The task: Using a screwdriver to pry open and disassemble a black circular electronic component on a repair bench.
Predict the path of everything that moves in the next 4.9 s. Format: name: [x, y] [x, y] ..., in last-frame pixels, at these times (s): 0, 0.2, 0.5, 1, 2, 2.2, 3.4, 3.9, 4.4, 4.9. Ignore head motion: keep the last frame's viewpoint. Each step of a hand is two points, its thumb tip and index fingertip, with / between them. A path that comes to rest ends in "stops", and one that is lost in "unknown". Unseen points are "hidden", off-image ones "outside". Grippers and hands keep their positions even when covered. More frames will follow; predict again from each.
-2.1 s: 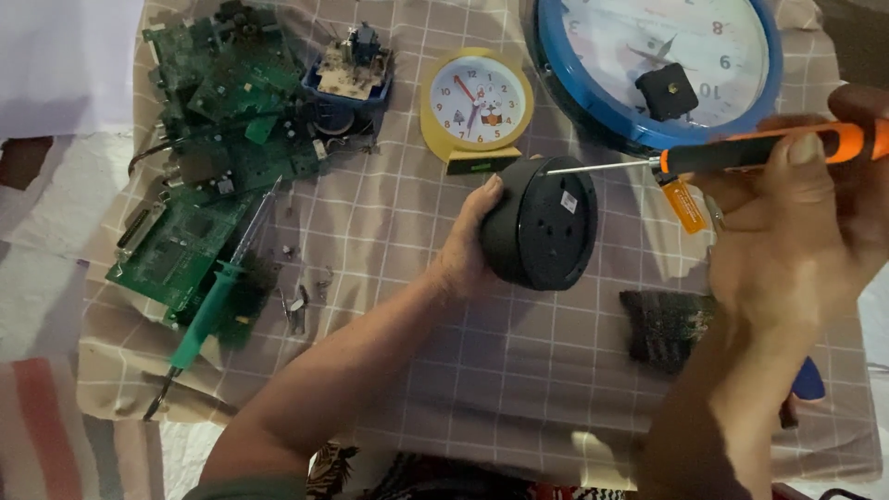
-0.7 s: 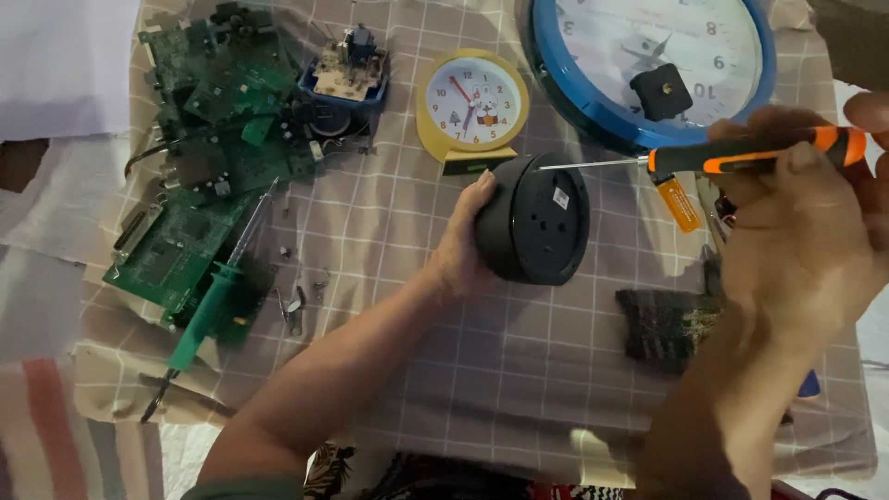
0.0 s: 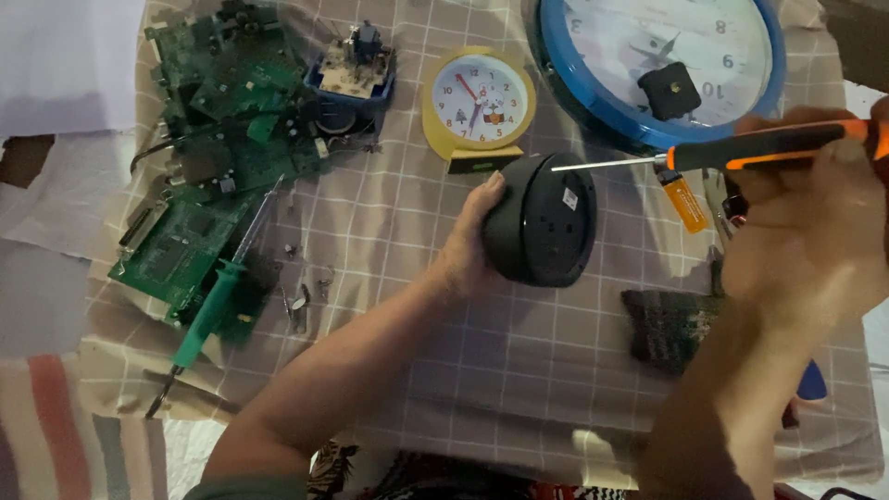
orange and black screwdriver: [725, 150] [726, 153] [739, 156] [738, 154] [740, 155] [740, 157] [789, 173] [765, 164] [742, 156] [734, 150]
left hand: [500, 179]/[539, 162] [502, 180]/[547, 167] [499, 178]/[542, 167] [501, 183]/[544, 162] [505, 183]/[551, 165] [506, 184]/[552, 164] [476, 169]/[531, 170] stops
right hand: [836, 151]/[852, 114] [842, 143]/[828, 130] [872, 143]/[837, 140] [868, 129]/[872, 104] [775, 127]/[743, 142] [783, 127]/[745, 144] [854, 162]/[830, 147] [804, 144]/[792, 140] [739, 132]/[731, 143] [746, 131]/[741, 139]

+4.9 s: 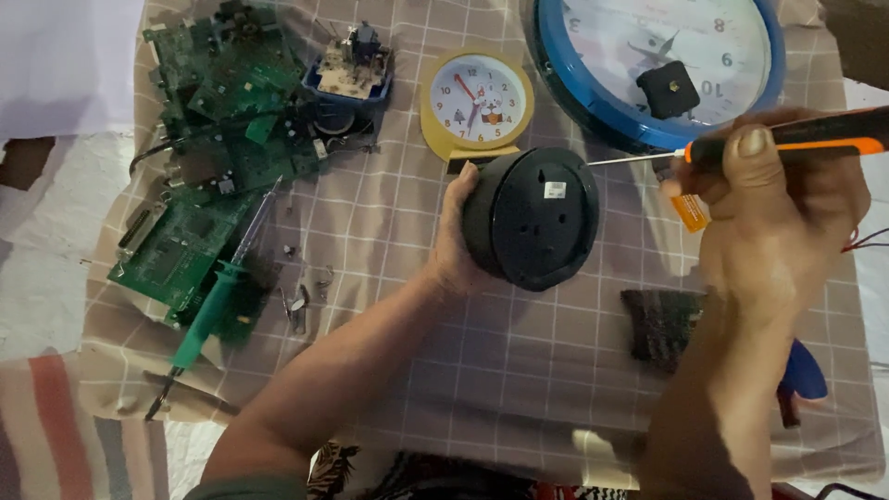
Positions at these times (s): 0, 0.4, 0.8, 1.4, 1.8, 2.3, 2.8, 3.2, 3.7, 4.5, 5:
black round clock casing: [532, 218] [530, 218] [532, 218] [553, 246] [555, 230] [551, 222] [541, 209] stops
orange and black screwdriver: [733, 147] [736, 147] [738, 146] [750, 161] [746, 173] [767, 173] [779, 151] [770, 150] [746, 150] [753, 153] [745, 158]
left hand: [470, 166]/[525, 158] [469, 168]/[524, 155] [469, 167]/[526, 157] [474, 174]/[581, 210] [510, 191]/[574, 207] [496, 190]/[564, 190] [473, 169]/[543, 156] [476, 171]/[545, 159] [483, 177]/[539, 157] [482, 174]/[539, 163] [477, 172]/[540, 161]
right hand: [746, 128]/[741, 136] [748, 128]/[743, 137] [758, 131]/[755, 135] [775, 149]/[760, 139] [778, 166]/[753, 141] [822, 169]/[795, 142] [825, 140]/[816, 134] [805, 136]/[798, 131] [760, 135]/[750, 132] [774, 134]/[766, 146] [769, 140]/[773, 154]

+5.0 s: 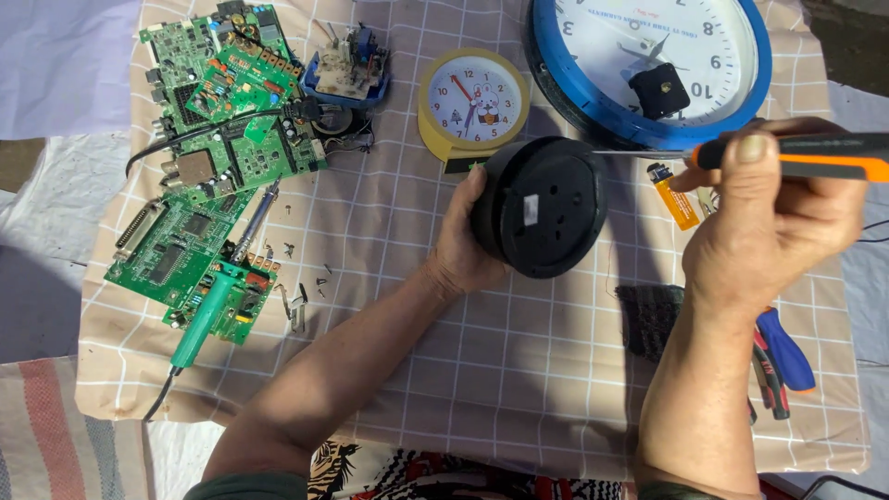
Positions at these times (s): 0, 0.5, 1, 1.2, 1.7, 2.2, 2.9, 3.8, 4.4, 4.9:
black round clock casing: [539, 207] [534, 193] [532, 189] [542, 188] [562, 218] [570, 219] [577, 214] [567, 211] [553, 228] [548, 235]
orange and black screwdriver: [736, 154] [773, 150] [638, 229] [629, 211] [646, 230] [648, 232] [655, 224] [646, 226] stops
left hand: [477, 170]/[538, 159] [468, 158]/[528, 145] [457, 130]/[515, 166] [463, 131]/[519, 169] [513, 177]/[545, 170] [519, 185]/[537, 180] [531, 187]/[539, 176] [526, 189]/[533, 171] [516, 178]/[563, 178] [515, 187]/[560, 194]
right hand: [758, 137]/[762, 150] [826, 124]/[788, 155] [658, 183]/[629, 196] [621, 196]/[609, 206] [627, 209]/[628, 202] [633, 207]/[637, 202] [638, 205]/[641, 195] [613, 206]/[625, 206] [604, 210]/[622, 211] [595, 215]/[614, 211]

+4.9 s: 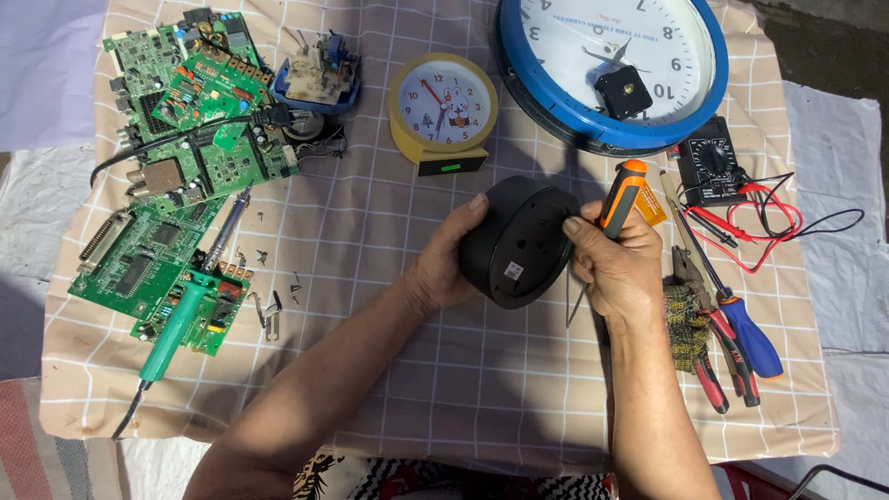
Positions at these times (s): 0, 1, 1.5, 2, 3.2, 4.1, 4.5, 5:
black round clock casing: [520, 242] [519, 239] [518, 239] [517, 239] [517, 239] [534, 223] [551, 212] [553, 207]
orange and black screwdriver: [607, 229] [611, 234] [613, 233] [611, 233] [616, 235] [604, 228] [622, 225] [626, 226]
left hand: [484, 195]/[530, 201] [489, 193]/[518, 196] [490, 189]/[513, 189] [491, 185]/[515, 189] [478, 178]/[516, 190] [471, 170]/[507, 169] [500, 196]/[499, 178] [519, 207]/[502, 169]
right hand: [565, 221]/[583, 216] [564, 227]/[587, 223] [565, 226]/[590, 223] [565, 227]/[583, 218] [565, 227]/[587, 220] [581, 223]/[587, 207] [595, 214]/[599, 203] [602, 207]/[605, 202]

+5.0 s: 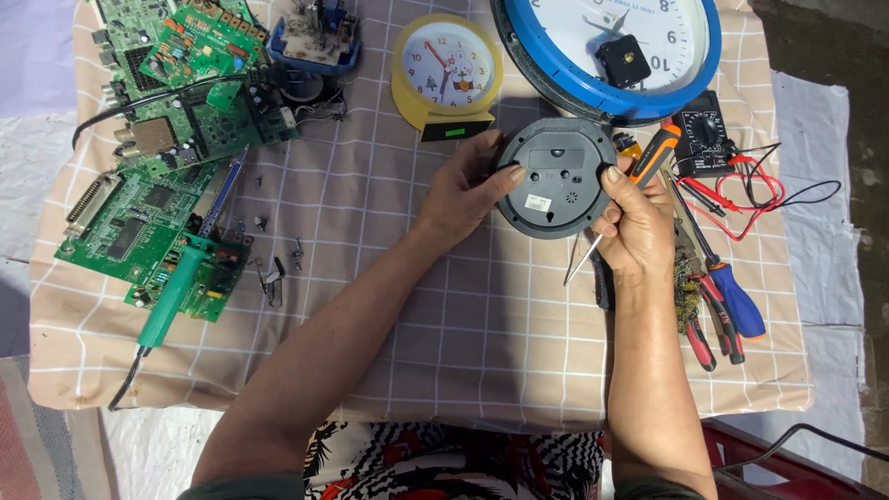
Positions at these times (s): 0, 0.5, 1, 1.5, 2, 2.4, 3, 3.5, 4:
black round clock casing: [554, 176] [548, 175] [533, 167] [524, 166] stops
orange and black screwdriver: [632, 190] [645, 193] [619, 197] [597, 190] [603, 195] [598, 194] [599, 188] [596, 186] [587, 187]
left hand: [529, 169]/[510, 133] [519, 168]/[499, 128] [522, 167]/[504, 128] [442, 208]/[433, 169] [233, 367]/[225, 356] [308, 364]/[287, 354] [293, 362]/[281, 355] [296, 371]/[286, 362] [292, 365]/[283, 354]
right hand: [609, 172]/[612, 167] [654, 156]/[633, 162] [621, 163]/[606, 167] [590, 180]/[595, 182] [597, 182]/[598, 181] [595, 180]/[597, 176] [595, 180]/[600, 173] [589, 181]/[600, 171] [584, 183]/[593, 171]

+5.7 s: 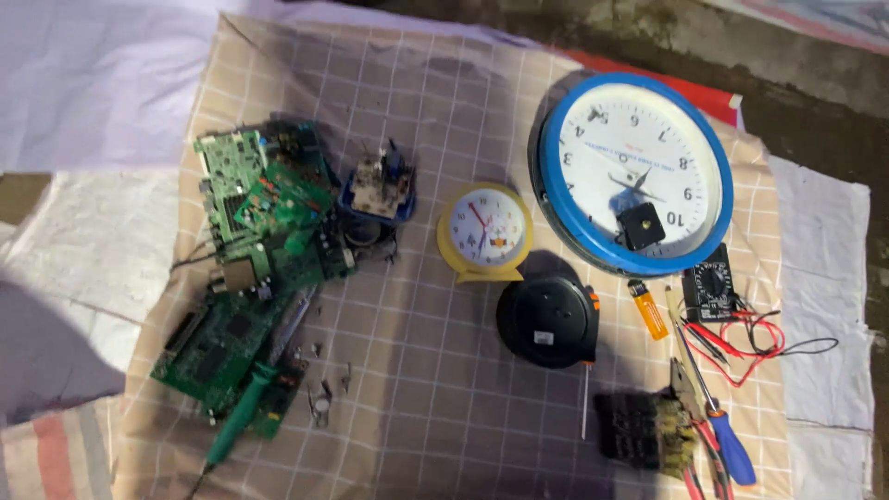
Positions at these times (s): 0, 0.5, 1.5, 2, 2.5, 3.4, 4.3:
black round clock casing: [546, 321] [546, 321] [546, 321] [546, 220] [539, 249] [537, 255] [531, 247]
orange and black screwdriver: [589, 354] [589, 354] [594, 243] [598, 224] [599, 250] stops

